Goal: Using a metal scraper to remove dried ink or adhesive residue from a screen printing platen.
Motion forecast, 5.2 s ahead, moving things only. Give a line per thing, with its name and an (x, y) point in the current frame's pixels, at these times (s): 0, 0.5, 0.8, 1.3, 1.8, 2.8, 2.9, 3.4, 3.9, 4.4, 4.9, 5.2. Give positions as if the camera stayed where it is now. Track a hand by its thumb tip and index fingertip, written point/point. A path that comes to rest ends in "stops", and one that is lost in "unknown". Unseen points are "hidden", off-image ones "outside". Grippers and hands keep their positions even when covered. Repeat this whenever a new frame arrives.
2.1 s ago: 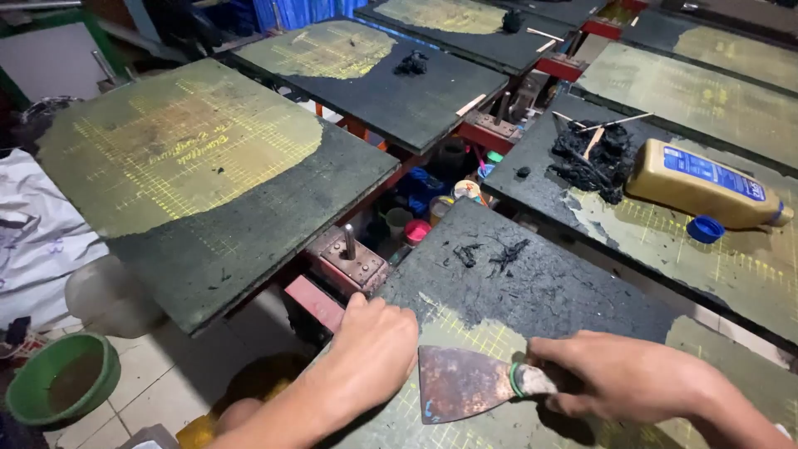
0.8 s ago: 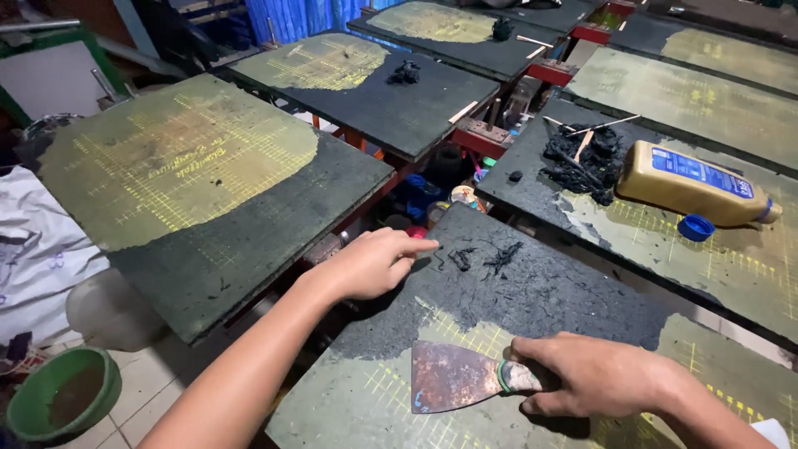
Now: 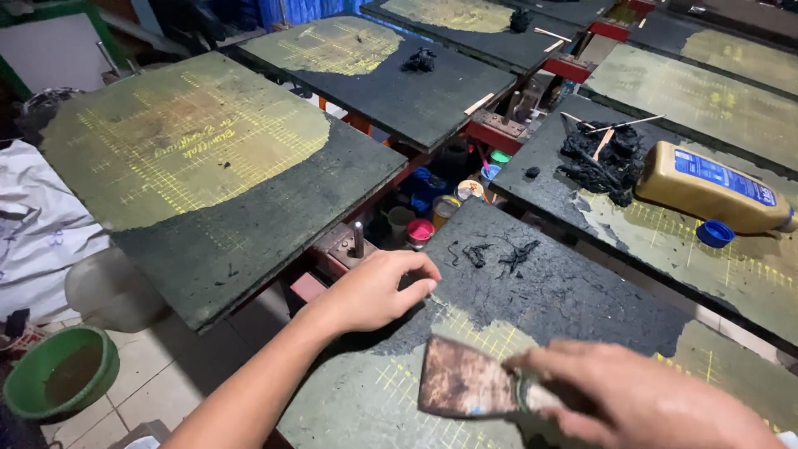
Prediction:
rusty metal scraper: (489, 384) (507, 309) (510, 281) (509, 333) (505, 340) (474, 345) (471, 343) (468, 339) (494, 306) (517, 267) (515, 287) (496, 279)
left hand: (432, 283)/(435, 286) (427, 303)/(436, 307) (423, 290)/(436, 285) (431, 296)/(440, 295) (420, 311)/(433, 303) (428, 312)/(436, 286) (429, 314)/(436, 285) (419, 311)/(433, 285) (433, 292)/(427, 279) (419, 271)/(384, 288) (424, 310)/(425, 290) (417, 296)/(427, 274)
right hand: (540, 411)/(511, 373) (529, 329)/(517, 305) (529, 287)/(535, 299) (510, 374)/(502, 312) (501, 366)/(488, 314) (475, 371)/(477, 318) (472, 369)/(474, 317) (467, 365)/(470, 314) (524, 345)/(524, 303) (530, 295)/(528, 257) (556, 319)/(530, 267) (526, 305)/(502, 261)

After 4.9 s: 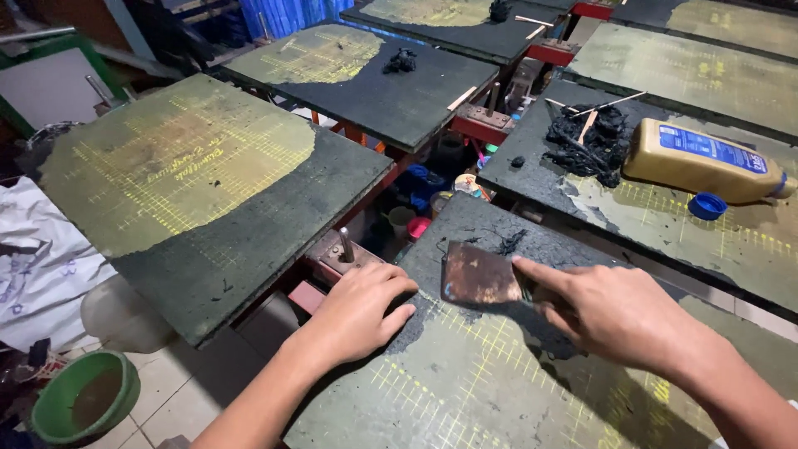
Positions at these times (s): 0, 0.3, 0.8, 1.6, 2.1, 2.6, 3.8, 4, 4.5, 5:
rusty metal scraper: (501, 278) (482, 272) (469, 276) (473, 257) (468, 257) stops
left hand: (413, 308)/(415, 288) (405, 295)/(414, 273) (400, 265)/(410, 275) (404, 285)/(423, 278) (404, 297)/(423, 287) (398, 297)/(420, 291) (399, 287)/(421, 272) (403, 289)/(423, 280) stops
right hand: (542, 306)/(514, 258) (513, 295)/(488, 254) (532, 275)/(501, 243) (499, 173)/(489, 171) (485, 177)/(481, 167) (470, 181)/(473, 163) (481, 171)/(475, 175) (487, 174)/(481, 178) (465, 189)/(476, 184) (465, 194)/(478, 189)

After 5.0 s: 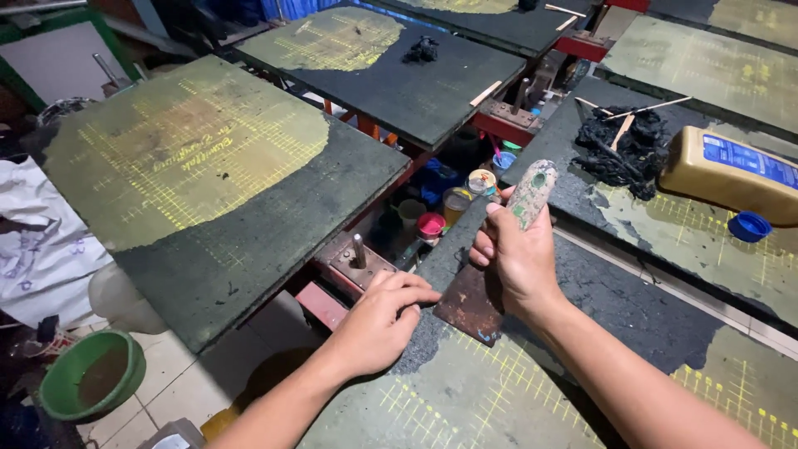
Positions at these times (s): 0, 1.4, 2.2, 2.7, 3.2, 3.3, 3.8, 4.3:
left hand: (412, 305)/(438, 298) (404, 285)/(426, 281) (417, 311)/(439, 297) (419, 314)/(435, 297) (418, 315)/(433, 300) (419, 313)/(435, 301) (416, 315)/(430, 308) (417, 312)/(433, 296)
right hand: (490, 206)/(505, 200) (488, 203)/(499, 200) (492, 198)/(505, 198) (490, 201)/(502, 199) (489, 206)/(499, 196) (490, 210)/(502, 202) (485, 211)/(497, 205) (505, 196)/(517, 193)

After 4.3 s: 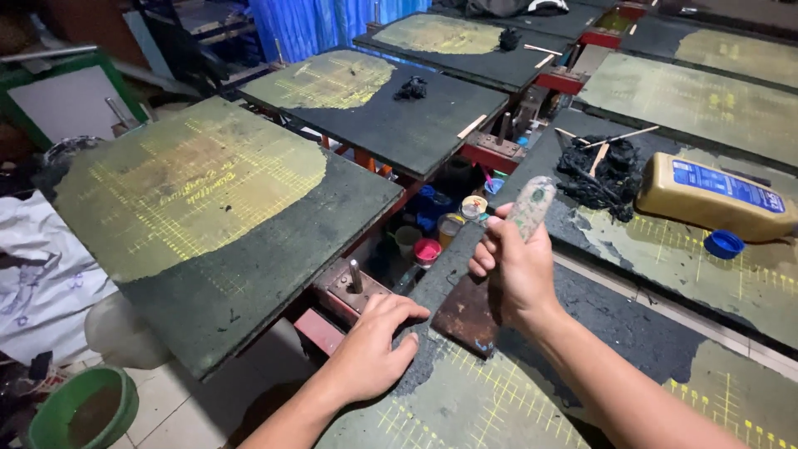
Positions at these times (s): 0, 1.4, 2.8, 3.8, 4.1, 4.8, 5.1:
rusty metal scraper: (480, 288) (478, 291) (485, 291) (468, 301) (475, 297) stops
right hand: (490, 221)/(501, 218) (490, 224)/(501, 228) (504, 208)/(507, 219) (474, 223)/(482, 229) (500, 212)/(492, 222) (481, 227)/(487, 234) (486, 222)/(492, 228)

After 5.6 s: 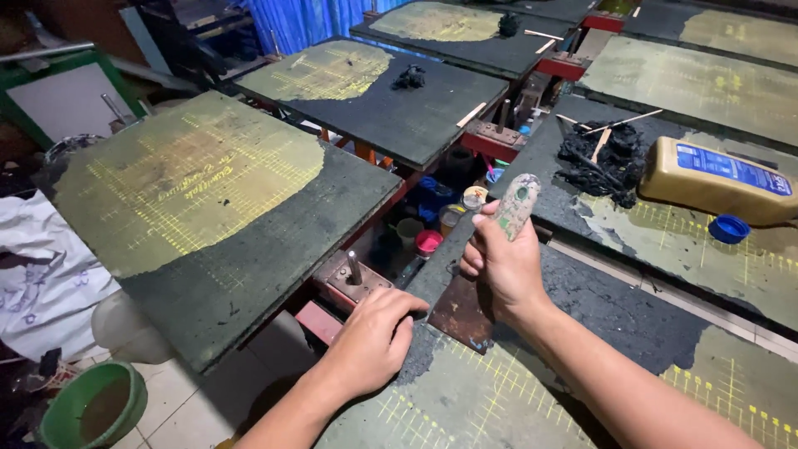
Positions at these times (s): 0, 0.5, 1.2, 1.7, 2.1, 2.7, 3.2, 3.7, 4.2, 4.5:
right hand: (476, 216)/(487, 214) (477, 219)/(486, 212) (463, 231)/(472, 218) (476, 227)/(487, 216) (478, 222)/(486, 212) (468, 231)/(477, 217) (467, 228)/(477, 217) (474, 228)/(482, 217) stops

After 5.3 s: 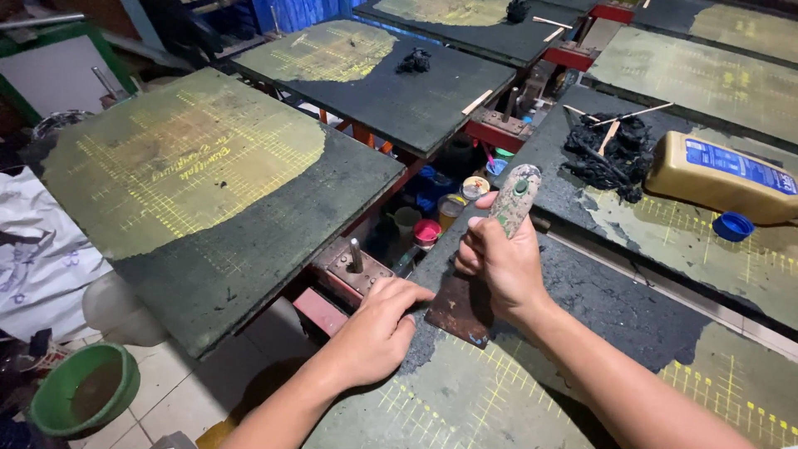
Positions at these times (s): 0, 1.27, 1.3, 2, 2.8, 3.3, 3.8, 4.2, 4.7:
right hand: (474, 221)/(480, 208) (479, 212)/(486, 203) (484, 210)/(492, 201) (475, 218)/(484, 206) (478, 222)/(487, 214) (476, 222)/(484, 213) (459, 229)/(468, 218) (477, 220)/(487, 208) (478, 228)/(486, 219)

